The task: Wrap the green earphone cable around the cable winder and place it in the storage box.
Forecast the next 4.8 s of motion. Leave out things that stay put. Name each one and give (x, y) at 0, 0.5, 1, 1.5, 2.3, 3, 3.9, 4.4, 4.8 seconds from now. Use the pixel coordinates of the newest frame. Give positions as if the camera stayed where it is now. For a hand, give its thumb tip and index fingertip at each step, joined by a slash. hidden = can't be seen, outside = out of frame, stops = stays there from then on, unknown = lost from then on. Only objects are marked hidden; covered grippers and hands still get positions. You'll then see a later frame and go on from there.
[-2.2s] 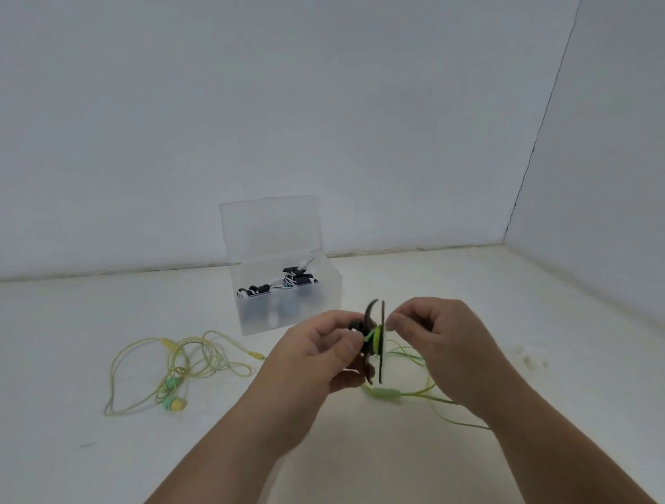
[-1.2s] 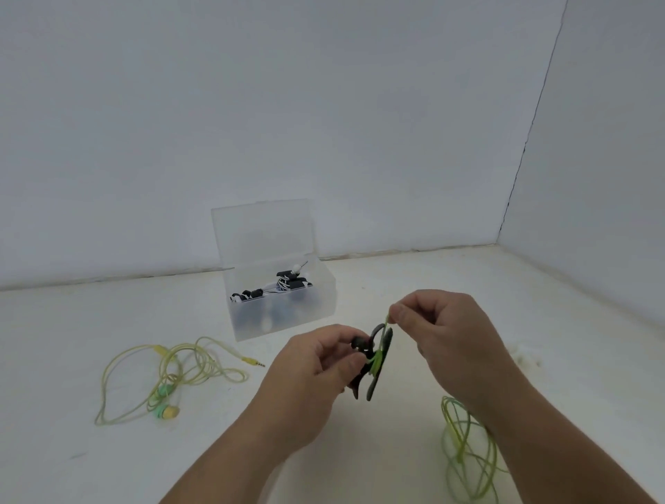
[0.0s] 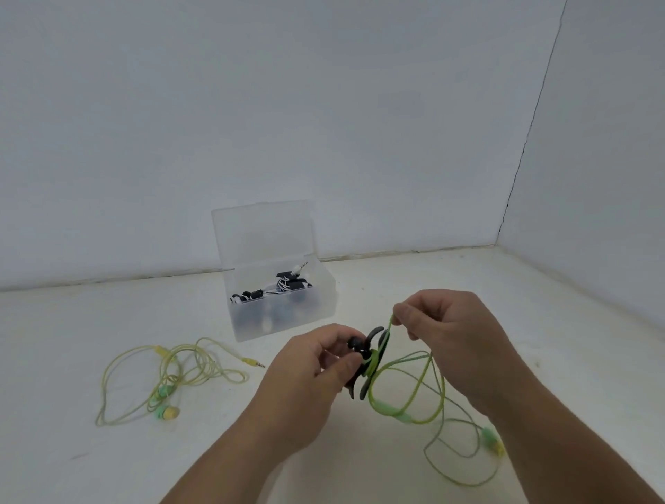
black cable winder: (368, 362) (327, 307) (248, 297) (316, 306) (351, 342) (336, 317) (360, 364) (347, 323) (329, 320)
green earphones: (418, 400) (414, 418) (426, 382) (350, 346) (405, 370) (390, 413) (422, 433) (400, 432) (352, 366)
left hand: (354, 356)/(372, 349) (317, 308)/(337, 293) (235, 299)/(244, 293) (308, 302)/(323, 293) (338, 340)/(351, 334) (327, 318)/(336, 303) (345, 355)/(359, 356) (342, 319)/(355, 309) (313, 319)/(325, 305)
right hand: (395, 303)/(393, 329) (354, 389)/(343, 401) (412, 288)/(377, 310) (359, 350)/(356, 308) (391, 301)/(388, 320) (350, 368)/(353, 401) (405, 334)/(405, 358) (357, 366)/(355, 397) (345, 388)/(345, 414)

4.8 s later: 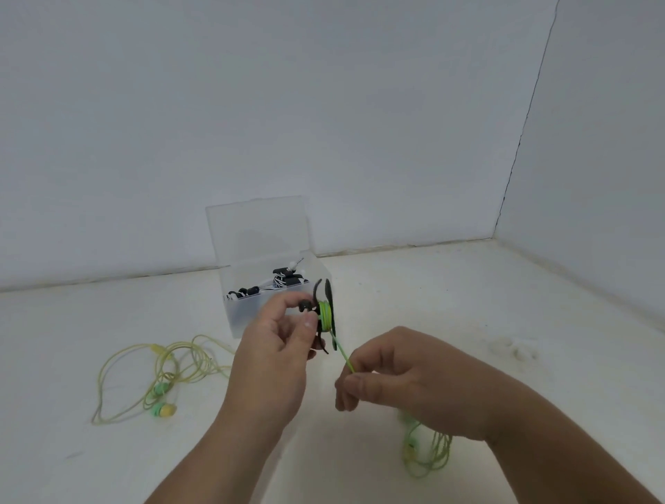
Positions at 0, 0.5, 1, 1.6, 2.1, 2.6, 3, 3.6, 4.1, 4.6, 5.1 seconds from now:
black cable winder: (324, 315) (354, 339) (372, 358) (335, 310) (347, 327) (377, 351) (341, 312) (319, 310) (327, 318) (318, 314) (346, 337)
green earphones: (347, 360) (403, 364) (399, 359) (336, 311) (369, 346) (379, 349) (342, 314) (323, 314) (331, 321) (324, 319) (356, 350)
left hand: (309, 314)/(320, 300) (340, 335)/(355, 332) (356, 350)/(375, 346) (325, 313)/(338, 297) (336, 330)/(345, 319) (366, 346)/(381, 336) (331, 315)/(341, 302) (304, 312)/(315, 312) (315, 320)/(321, 318) (304, 313)/(316, 313) (335, 336)/(341, 339)
right hand: (340, 382)/(341, 408) (400, 289)/(392, 312) (398, 277)/(392, 303) (350, 350)/(346, 391) (347, 362)/(352, 384) (385, 302)/(390, 314) (355, 331)/(350, 375) (362, 355)/(355, 386) (351, 352)/(350, 389) (356, 355)/(350, 389) (352, 349)/(363, 378)

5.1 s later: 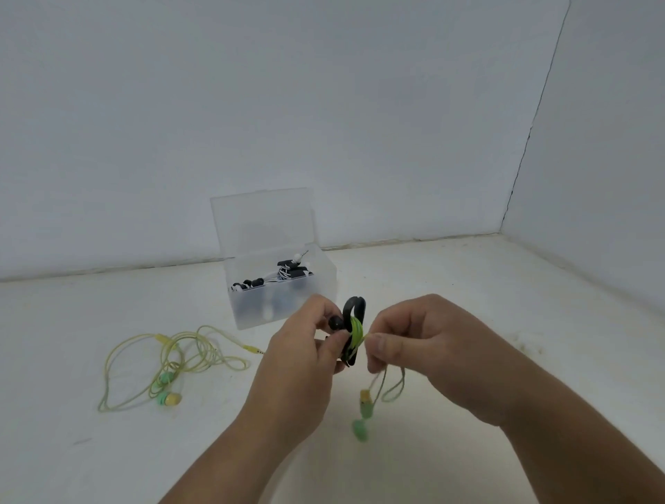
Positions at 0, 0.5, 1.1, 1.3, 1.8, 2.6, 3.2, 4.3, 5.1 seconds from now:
black cable winder: (351, 329) (290, 298) (225, 279) (265, 279) (316, 295) (360, 350) (367, 360) (320, 303) (383, 372)
green earphones: (362, 342) (368, 337) (349, 312) (355, 339) (323, 303) (382, 327) (362, 354) (319, 306) (382, 366)
left hand: (340, 327)/(347, 330) (283, 294)/(285, 296) (219, 276)/(217, 275) (258, 276)/(258, 275) (306, 296)/(307, 291) (374, 368)/(368, 342) (406, 390)/(377, 345) (319, 314)/(319, 279) (378, 394)/(398, 336)
right hand: (358, 340)/(369, 369) (391, 308)/(388, 331) (440, 283)/(464, 326) (470, 272)/(462, 290) (350, 343)/(351, 374) (413, 279)/(401, 305) (388, 290)/(381, 316) (364, 342)/(380, 378) (402, 296)/(401, 326)

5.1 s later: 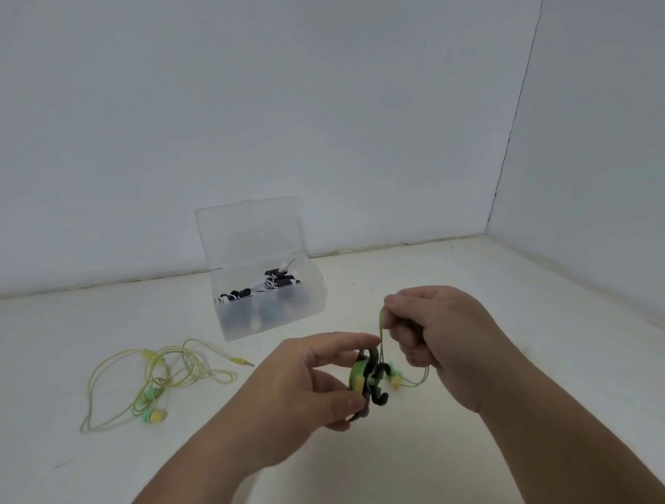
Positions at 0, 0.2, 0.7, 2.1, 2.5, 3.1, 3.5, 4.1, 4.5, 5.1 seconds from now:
black cable winder: (367, 380) (358, 373) (318, 323) (328, 332) (358, 376) (325, 341) (312, 320) (326, 333) (346, 357) (345, 358)
green earphones: (366, 374) (354, 369) (314, 322) (322, 327) (353, 367) (321, 331) (307, 316) (322, 329) (343, 350) (341, 348)
left hand: (362, 402)/(380, 343) (357, 387)/(372, 344) (315, 334)/(317, 294) (325, 339)/(328, 300) (352, 387)/(368, 335) (327, 344)/(317, 315) (308, 327)/(308, 294) (318, 337)/(322, 302) (340, 368)/(356, 321) (346, 360)/(354, 327)
right hand: (384, 303)/(383, 333) (357, 325)/(357, 360) (343, 358)/(360, 395) (348, 356)/(364, 392) (368, 335)/(389, 359) (336, 340)/(327, 345) (343, 325)/(342, 363) (347, 373)/(349, 377) (372, 332)/(370, 336) (370, 314)/(367, 319)

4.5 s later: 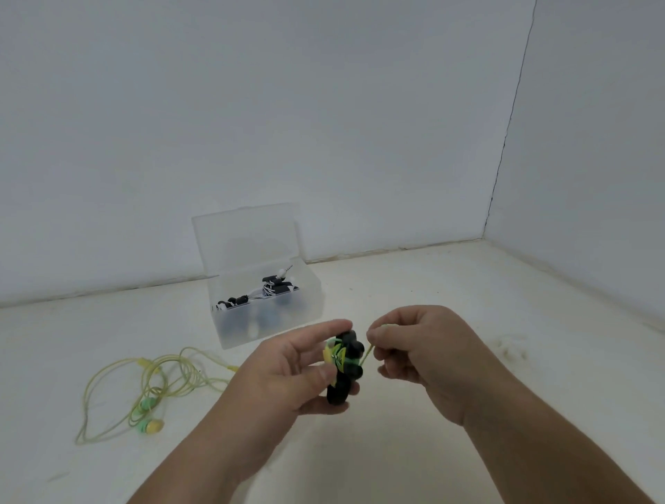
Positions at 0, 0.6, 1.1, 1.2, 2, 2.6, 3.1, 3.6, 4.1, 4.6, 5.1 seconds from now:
black cable winder: (344, 365) (342, 366) (345, 373) (344, 372) (357, 393) (357, 399) (360, 400) (351, 380) (345, 365) (333, 348) (339, 348)
green earphones: (341, 357) (338, 355) (342, 357) (344, 358) (359, 372) (361, 384) (362, 391) (350, 373) (348, 361) (336, 348) (341, 349)
left hand: (338, 376)/(354, 328) (344, 367)/(352, 334) (346, 374)/(358, 341) (347, 376)/(356, 339) (356, 385)/(375, 341) (355, 391)/(376, 350) (352, 393)/(371, 352) (342, 381)/(338, 353) (339, 356)/(336, 341) (317, 334)/(305, 329) (324, 339)/(311, 337)
right hand: (370, 339)/(368, 343) (367, 321)/(364, 326) (356, 324)/(352, 330) (354, 327)/(349, 337) (350, 327)/(354, 331) (335, 344)/(355, 348) (332, 331)/(364, 357) (355, 322)/(348, 346) (367, 329)/(357, 336) (353, 343)/(360, 347) (364, 330)/(362, 332)

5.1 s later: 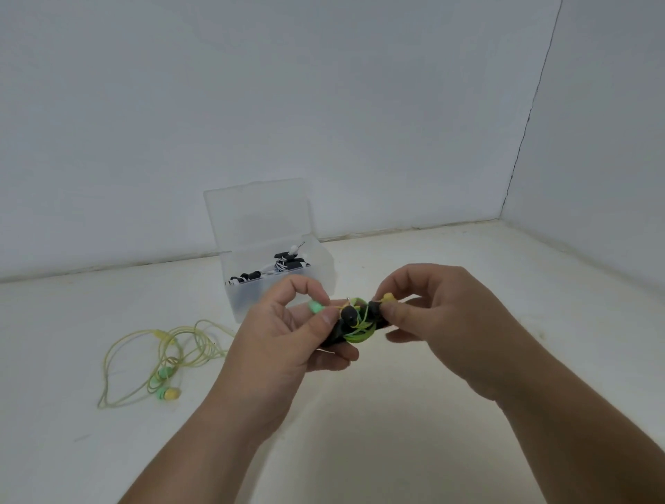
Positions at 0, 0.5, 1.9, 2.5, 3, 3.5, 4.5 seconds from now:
black cable winder: (355, 321) (365, 373) (357, 370) (349, 354) (364, 352) (372, 364) (368, 355)
green earphones: (357, 322) (362, 367) (357, 368) (354, 355) (364, 348) stops
left hand: (340, 312)/(327, 309) (361, 343)/(347, 317) (352, 348)/(348, 323) (337, 334)/(347, 317) (352, 338)/(362, 313) (363, 349)/(363, 319) (368, 356)/(366, 318)
right hand: (381, 304)/(379, 306) (368, 342)/(346, 319) (372, 344)/(374, 345) (377, 341)/(376, 340) (389, 340)/(386, 337) (379, 336)/(383, 335) (377, 321)/(376, 313)

